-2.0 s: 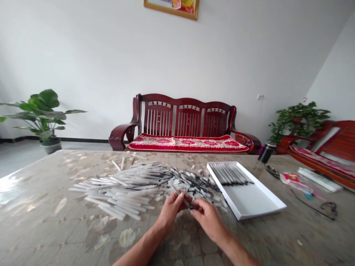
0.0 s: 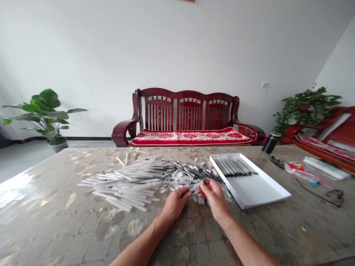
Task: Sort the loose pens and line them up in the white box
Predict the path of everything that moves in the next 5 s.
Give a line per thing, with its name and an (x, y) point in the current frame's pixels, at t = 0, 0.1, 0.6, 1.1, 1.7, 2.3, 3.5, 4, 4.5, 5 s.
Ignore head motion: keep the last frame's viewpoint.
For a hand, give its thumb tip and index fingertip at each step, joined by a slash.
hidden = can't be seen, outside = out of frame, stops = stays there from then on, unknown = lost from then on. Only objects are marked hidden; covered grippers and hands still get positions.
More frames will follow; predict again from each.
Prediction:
translucent gel pen: (194, 188) (195, 188) (196, 190) (194, 191) (192, 184) (186, 184) (239, 165) hidden hidden hidden
left hand: (190, 193)/(194, 194) (190, 193)/(194, 194) (189, 195)/(193, 195) (187, 193)/(189, 191) (186, 188)/(189, 189) (187, 184)/(190, 184) (172, 178)/(170, 176) (170, 179)/(169, 178) (162, 176)/(165, 183) (164, 176)/(167, 183)
right hand: (200, 182)/(202, 182) (199, 183)/(202, 182) (198, 187)/(200, 186) (197, 189)/(198, 188) (196, 189)/(196, 187) (189, 197)/(188, 201) (240, 167)/(237, 166) (192, 170)/(188, 170) (168, 164)/(166, 163) (163, 170)/(160, 168)

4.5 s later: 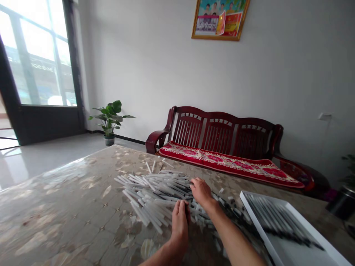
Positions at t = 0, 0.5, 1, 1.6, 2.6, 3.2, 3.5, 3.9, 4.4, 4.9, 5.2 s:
translucent gel pen: hidden hidden (190, 200) (193, 205) (191, 205) (198, 214) (201, 218) (198, 212) (197, 210) (196, 210) (198, 211)
thin black ink refill: hidden hidden hidden (227, 214) (208, 210) hidden hidden hidden hidden hidden hidden
left hand: (186, 198)/(186, 207) (187, 199)/(189, 208) (192, 198)/(191, 201) (200, 203)/(196, 205) (193, 199)/(192, 203) (212, 219)/(210, 223) (208, 212)/(205, 216) (202, 206)/(199, 209) (202, 204)/(199, 208) (200, 204)/(197, 205) (201, 206)/(198, 206)
right hand: (192, 185)/(189, 183) (186, 190)/(183, 186) (198, 205)/(192, 203) (229, 217)/(227, 216) (215, 214)/(210, 214) (208, 219)/(209, 199) (229, 203)/(225, 196) (244, 213)/(237, 207) (231, 208)/(224, 204) (218, 209)/(216, 208) (210, 213)/(207, 213)

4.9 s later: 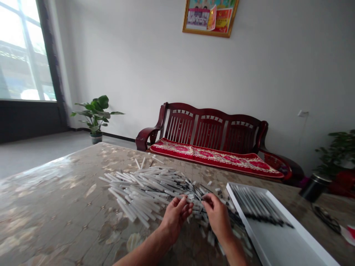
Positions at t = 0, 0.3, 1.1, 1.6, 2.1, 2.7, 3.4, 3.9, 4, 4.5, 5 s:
translucent gel pen: (183, 202) (185, 204) (187, 204) (187, 203) (187, 205) (188, 206) (187, 206) (187, 204) (182, 199) (181, 197) (195, 199)
left hand: (187, 197)/(185, 198) (188, 199)/(185, 199) (190, 201)/(187, 202) (191, 201)/(188, 203) (192, 202)/(189, 204) (189, 200)/(185, 206) (190, 200)/(187, 204) (190, 199)/(186, 201) (187, 196)/(184, 199) (186, 196)/(185, 200) (184, 204)/(189, 201)
right hand: (205, 200)/(203, 199) (196, 205)/(194, 205) (198, 205)/(194, 205) (198, 207)/(195, 196) (197, 207)/(192, 197) (196, 206)/(193, 209) (194, 205)/(192, 212) (197, 200)/(195, 213) (206, 197)/(202, 207) (214, 209)/(209, 205) (209, 202)/(206, 200)

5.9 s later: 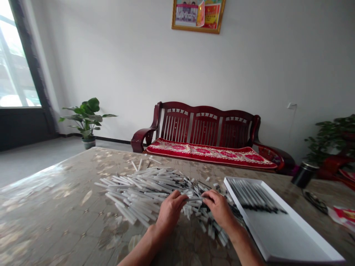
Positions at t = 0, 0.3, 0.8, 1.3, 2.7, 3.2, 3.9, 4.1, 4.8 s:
translucent gel pen: (194, 199) (195, 198) (206, 189) hidden hidden hidden hidden hidden hidden
translucent gel pen: hidden hidden hidden hidden hidden (184, 183) (175, 196) (175, 196) (171, 193)
thin black ink refill: hidden hidden hidden hidden hidden hidden hidden (202, 192) (196, 204)
left hand: (185, 200)/(189, 201) (186, 199)/(190, 200) (191, 201)/(194, 202) (190, 202)/(190, 202) (174, 193)/(174, 191) (179, 192)/(178, 191) (178, 191)/(178, 197) (179, 191)/(178, 195) (175, 188)/(174, 194)
right hand: (204, 199)/(201, 199) (203, 198)/(202, 195) (208, 187)/(206, 187) unknown

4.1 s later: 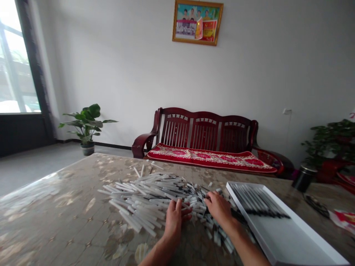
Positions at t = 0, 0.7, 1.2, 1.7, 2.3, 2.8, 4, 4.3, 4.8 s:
translucent gel pen: (180, 202) (175, 199) (177, 200) (187, 205) (186, 204) (185, 203) (190, 208) stops
thin black ink refill: (205, 198) (200, 210) (200, 212) (201, 215) hidden hidden hidden hidden hidden
left hand: (183, 197)/(182, 201) (179, 194)/(178, 200) (179, 195)/(178, 200) (193, 202)/(191, 205) (192, 203)/(189, 206) (192, 202)/(188, 206) (195, 205)/(191, 206) stops
right hand: (206, 199)/(206, 200) (213, 218)/(212, 223) (213, 221)/(212, 226) (209, 218)/(209, 223) (230, 197)/(226, 196) (232, 199)/(229, 202) (201, 210)/(200, 211) (201, 206)/(199, 207) (204, 204)/(201, 213)

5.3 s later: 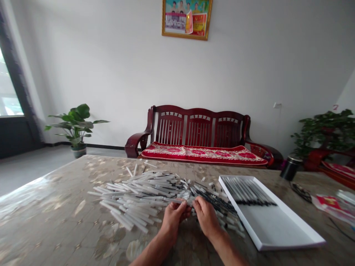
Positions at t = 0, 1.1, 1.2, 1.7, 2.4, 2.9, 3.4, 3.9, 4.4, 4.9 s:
translucent gel pen: (185, 205) (187, 206) (186, 206) (185, 205) (179, 199) (177, 200) (178, 191) (197, 201) stops
left hand: (188, 201)/(185, 202) (189, 202)/(186, 204) (188, 202)/(186, 204) (188, 202)/(186, 205) (184, 198)/(182, 201) (180, 194)/(180, 201) (185, 198)/(186, 200) (189, 208)/(193, 204) stops
right hand: (194, 199)/(193, 208) (194, 201)/(193, 212) (193, 202)/(192, 211) (192, 203)/(192, 211) (204, 195)/(201, 204) (224, 208)/(220, 208) (220, 205)/(219, 206) (211, 199)/(208, 195) (210, 200)/(206, 200) (209, 201)/(205, 201)

